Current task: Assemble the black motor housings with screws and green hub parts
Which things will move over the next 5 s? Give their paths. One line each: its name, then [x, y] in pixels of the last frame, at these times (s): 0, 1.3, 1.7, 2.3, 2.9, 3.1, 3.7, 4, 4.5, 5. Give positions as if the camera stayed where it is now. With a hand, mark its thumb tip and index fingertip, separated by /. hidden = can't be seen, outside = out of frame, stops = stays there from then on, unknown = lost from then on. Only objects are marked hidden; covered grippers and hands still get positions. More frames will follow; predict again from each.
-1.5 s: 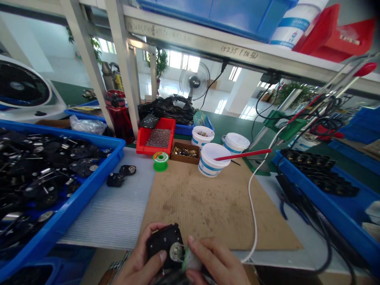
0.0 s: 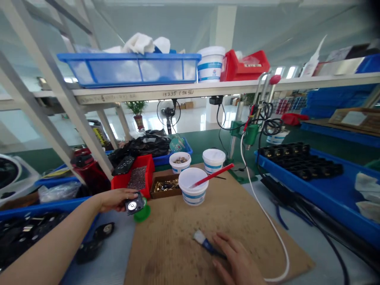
black motor housing with metal hub: [135, 204] [171, 245] [166, 257] [165, 269] [167, 268] [168, 269] [168, 269] [166, 264] [169, 262] [169, 262]
green solder spool: [142, 211] [177, 261] hidden hidden hidden hidden hidden hidden hidden hidden
black electric screwdriver: [338, 235] hidden [269, 229] [108, 236] [96, 246] [97, 244] [96, 244] [136, 228] [161, 211] [153, 215]
left hand: [137, 187]/[137, 191] [166, 281]/[166, 234] [170, 270]/[165, 239] [173, 280]/[170, 245] [173, 279]/[170, 248] [174, 279]/[170, 248] [174, 279]/[171, 248] [172, 278]/[170, 246] [174, 277]/[171, 244] [175, 275]/[172, 246]

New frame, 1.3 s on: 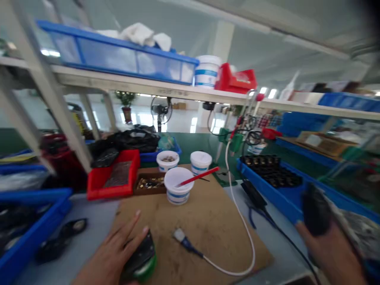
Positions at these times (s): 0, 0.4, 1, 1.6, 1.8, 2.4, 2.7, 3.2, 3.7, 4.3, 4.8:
black motor housing with metal hub: [140, 253] [132, 267] [130, 281] [132, 279] [134, 280] [133, 281] [132, 274] [135, 272] [135, 272] [137, 271] [138, 270]
black electric screwdriver: hidden [225, 224] [46, 252] [26, 267] [30, 262] [27, 263] [88, 237] [125, 216] [116, 220] [121, 220] [128, 228]
left hand: outside/[135, 241] [136, 281]/[134, 247] outside/[138, 253] outside/[138, 257] outside/[138, 256] outside/[139, 256] outside/[138, 254] outside/[140, 252] stops

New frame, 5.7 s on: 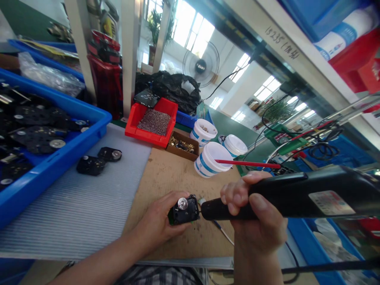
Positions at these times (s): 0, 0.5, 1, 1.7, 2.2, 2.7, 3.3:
black motor housing with metal hub: [184, 211] [185, 213] [185, 213] [183, 208] [156, 178] [157, 175] [143, 171]
green solder spool: hidden hidden hidden hidden [179, 212] [179, 212] [202, 198]
black electric screwdriver: [291, 196] [282, 207] [286, 207] [315, 206] [305, 232] [300, 233] [295, 235]
left hand: [185, 224]/[189, 199] [187, 224]/[193, 201] [187, 225]/[192, 201] [186, 219]/[187, 196] [163, 182]/[158, 168] [158, 182]/[162, 169] [155, 180]/[146, 156]
right hand: [253, 194]/[250, 181] [277, 232]/[254, 206] [246, 220]/[242, 205] [314, 217]/[289, 193] [304, 209]/[304, 218] unknown

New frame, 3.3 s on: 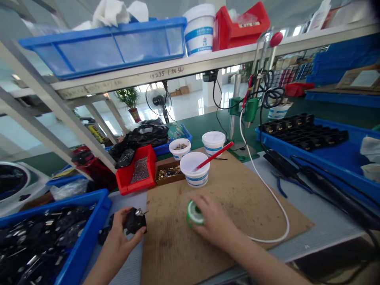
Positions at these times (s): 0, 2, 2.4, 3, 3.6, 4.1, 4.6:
black motor housing with metal hub: [134, 222] outside outside outside outside outside outside
small black motor plate: [140, 217] hidden hidden [178, 257] [171, 263] [136, 248] [105, 272]
green solder spool: [195, 214] [229, 185] stops
right hand: [197, 218]/[190, 194] outside outside [181, 236]/[188, 254] [175, 243]/[183, 265] [131, 237]/[143, 248] [123, 225]/[123, 215]

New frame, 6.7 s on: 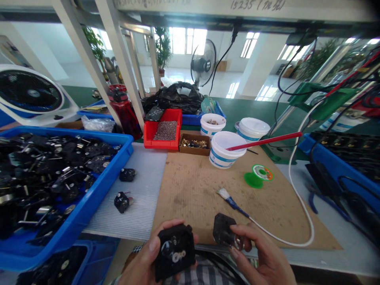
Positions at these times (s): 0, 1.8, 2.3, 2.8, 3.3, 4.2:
black motor housing with metal hub: [175, 251] [183, 244] [181, 242] [182, 242] [183, 240] [192, 245]
test plug with white cable: [229, 199] [245, 212] [205, 259] [206, 258] [208, 257] [213, 240]
left hand: [161, 233]/[180, 226] [192, 248]/[185, 224] [185, 243]/[182, 222] [186, 244]/[181, 224] [187, 243]/[181, 221] [197, 251]/[190, 227]
right hand: [233, 246]/[232, 232] [243, 218]/[233, 196] [207, 265]/[200, 241] [206, 265]/[198, 242] [209, 263]/[202, 242] [202, 257]/[203, 246]

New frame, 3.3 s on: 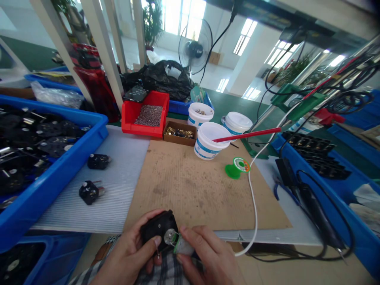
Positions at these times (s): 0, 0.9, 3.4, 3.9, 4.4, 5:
black motor housing with metal hub: [160, 231] [168, 236] hidden [135, 238] [128, 241] [125, 233]
test plug with white cable: [184, 246] [190, 230] [194, 205] stops
left hand: [163, 234]/[159, 212] [173, 242]/[168, 218] unknown
right hand: [184, 252]/[179, 232] [177, 248]/[180, 236] unknown

